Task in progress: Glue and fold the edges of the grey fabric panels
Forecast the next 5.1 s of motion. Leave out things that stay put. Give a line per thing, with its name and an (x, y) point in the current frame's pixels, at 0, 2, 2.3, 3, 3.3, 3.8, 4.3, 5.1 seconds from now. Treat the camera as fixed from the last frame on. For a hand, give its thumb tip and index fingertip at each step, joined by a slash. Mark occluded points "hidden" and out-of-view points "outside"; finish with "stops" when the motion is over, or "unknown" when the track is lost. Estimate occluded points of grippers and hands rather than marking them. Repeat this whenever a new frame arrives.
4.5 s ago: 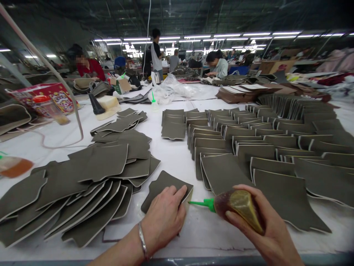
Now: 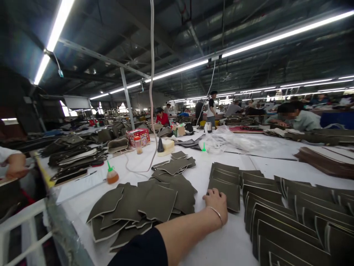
grey fabric panel: (158, 202) outside outside outside outside outside outside outside
left hand: (227, 208)/(223, 195) outside outside outside outside outside outside outside

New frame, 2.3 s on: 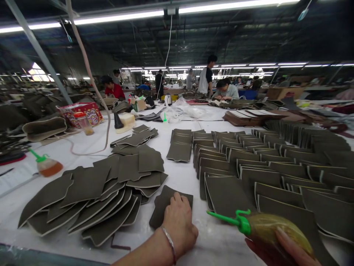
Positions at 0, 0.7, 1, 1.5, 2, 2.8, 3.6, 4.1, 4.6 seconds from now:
amber glue bottle with green nozzle: hidden (247, 221) (229, 210) (228, 208) (229, 214) (229, 221) (228, 227) (227, 231) (233, 222)
left hand: (189, 230)/(185, 208) (181, 210)/(189, 203) (181, 210)/(191, 203) (183, 213)/(190, 205) (183, 214)/(189, 206) (183, 216)/(189, 206) (183, 217)/(188, 204) (183, 215)/(189, 202) (183, 214)/(190, 202)

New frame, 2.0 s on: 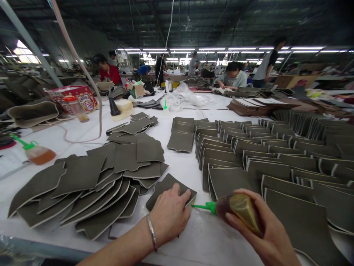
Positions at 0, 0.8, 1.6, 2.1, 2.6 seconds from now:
amber glue bottle with green nozzle: (238, 211) (237, 219) (236, 225) (235, 228) (242, 219)
right hand: (230, 208)/(236, 194) (230, 219)/(235, 204) unknown

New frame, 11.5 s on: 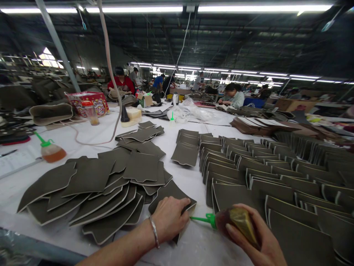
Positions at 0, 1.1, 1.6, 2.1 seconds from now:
amber glue bottle with green nozzle: (237, 225) (232, 244) (232, 241) (232, 238)
right hand: (231, 221)/(236, 209) (227, 238)/(232, 225) unknown

